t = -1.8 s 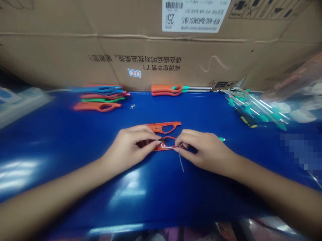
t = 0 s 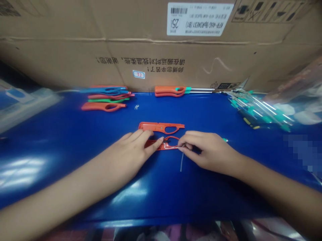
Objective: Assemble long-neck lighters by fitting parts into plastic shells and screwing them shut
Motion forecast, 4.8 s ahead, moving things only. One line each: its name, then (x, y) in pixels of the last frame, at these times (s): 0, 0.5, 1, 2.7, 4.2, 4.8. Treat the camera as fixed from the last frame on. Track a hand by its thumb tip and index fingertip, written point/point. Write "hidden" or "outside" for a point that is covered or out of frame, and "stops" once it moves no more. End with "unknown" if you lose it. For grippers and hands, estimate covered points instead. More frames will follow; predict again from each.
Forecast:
orange lighter shell half with metal neck: (170, 145) (174, 149) (176, 149) (178, 145) (174, 148) (172, 148)
left hand: (147, 152)/(164, 142) (165, 155)/(172, 147) (166, 155)/(177, 147) (159, 151)/(171, 144) (167, 152)/(174, 143) (166, 153)/(172, 145)
right hand: (183, 148)/(180, 149) (183, 146)/(186, 149) (183, 142)/(190, 149) (238, 104)/(237, 102) (189, 146)/(189, 150) (189, 148)/(188, 152)

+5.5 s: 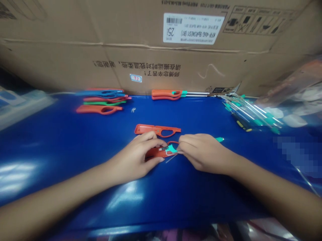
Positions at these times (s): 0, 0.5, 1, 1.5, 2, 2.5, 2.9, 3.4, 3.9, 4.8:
orange lighter shell half with metal neck: (166, 151) (166, 152) (166, 151) (166, 151) (168, 151) (167, 151) (168, 150) (169, 149) (168, 147) (170, 144)
green plastic trigger: (172, 149) (172, 148) (171, 148) (171, 149) (173, 150) (173, 150) (173, 149) (172, 147) (170, 144) (169, 142)
left hand: (161, 157)/(168, 148) (161, 157)/(167, 148) (161, 157)/(166, 149) (162, 157)/(167, 148) (163, 157)/(173, 151) (163, 157)/(172, 151) (161, 157)/(172, 150) (160, 157)/(170, 153) (162, 156)/(169, 152) (155, 153)/(169, 148)
right hand: (181, 151)/(182, 154) (184, 149)/(182, 154) (182, 151)/(180, 153) (182, 153)/(181, 156) (180, 153)/(180, 155) (185, 159)/(178, 155) (185, 160)/(184, 160) (182, 153)/(182, 153) (182, 154)/(177, 150) (240, 109)/(235, 102)

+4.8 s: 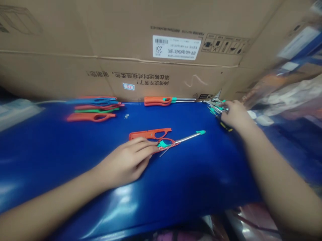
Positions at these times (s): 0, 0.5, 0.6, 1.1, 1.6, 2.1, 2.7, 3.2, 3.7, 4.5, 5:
clear lighter fuel tank: hidden hidden hidden hidden (227, 107) (159, 143) (150, 140) (151, 144) (151, 150) (154, 155) (153, 157)
left hand: (149, 156)/(162, 151) (150, 154)/(160, 149) (150, 153)/(159, 148) (151, 154)/(159, 148) (151, 155)/(160, 149) (158, 148)/(163, 141) (152, 143)/(157, 135) (154, 148)/(161, 141) (156, 153)/(163, 140) (160, 157)/(166, 150) (162, 164)/(165, 151)

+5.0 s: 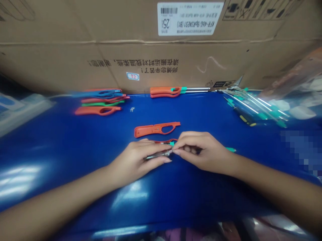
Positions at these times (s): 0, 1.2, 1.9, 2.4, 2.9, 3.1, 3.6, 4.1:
right hand: (175, 151)/(173, 153) (176, 150)/(176, 153) (176, 150)/(176, 153) (176, 150)/(175, 154) (175, 150)/(175, 154) (175, 150)/(176, 154) (174, 159)/(172, 160) (177, 152)/(178, 153)

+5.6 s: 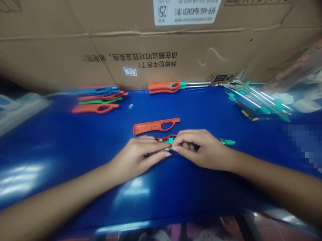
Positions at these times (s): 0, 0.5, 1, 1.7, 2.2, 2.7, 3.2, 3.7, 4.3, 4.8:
left hand: (169, 156)/(175, 148) (168, 156)/(176, 149) (168, 156)/(177, 148) (165, 153)/(174, 140) (165, 151)/(170, 143) (166, 152)/(170, 144) (167, 154)/(173, 147) (166, 156)/(176, 148) (166, 151)/(171, 144) (166, 152)/(174, 146)
right hand: (174, 148)/(175, 153) (174, 148)/(176, 153) (178, 157)/(172, 157) (176, 148)/(178, 150) (175, 145)/(179, 151) (175, 145)/(178, 151) (176, 147)/(179, 153) (175, 148)/(176, 151) (175, 144)/(176, 147) (175, 144)/(176, 148)

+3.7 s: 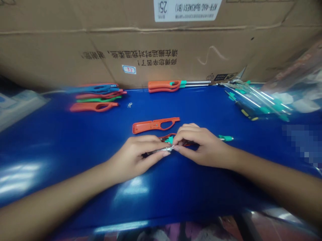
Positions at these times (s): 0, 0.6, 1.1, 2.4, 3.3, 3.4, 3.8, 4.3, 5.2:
clear lighter fuel tank: (157, 151) (156, 148) (156, 149) (156, 149) (155, 149) (154, 148) (149, 144) (150, 144) (151, 145)
left hand: (166, 155)/(176, 147) (165, 150)/(171, 143) (166, 151)/(174, 145) (165, 152)/(172, 147) (166, 153)/(172, 145) (163, 152)/(170, 144) (155, 147)/(158, 141) (154, 146)/(158, 146) (156, 147)/(161, 145)
right hand: (175, 147)/(175, 150) (175, 143)/(176, 146) (175, 143)/(176, 147) (174, 146)/(171, 149) (174, 147)/(171, 143) (175, 148)/(168, 138) (177, 148)/(167, 138) (177, 157)/(160, 146) (183, 143)/(182, 145)

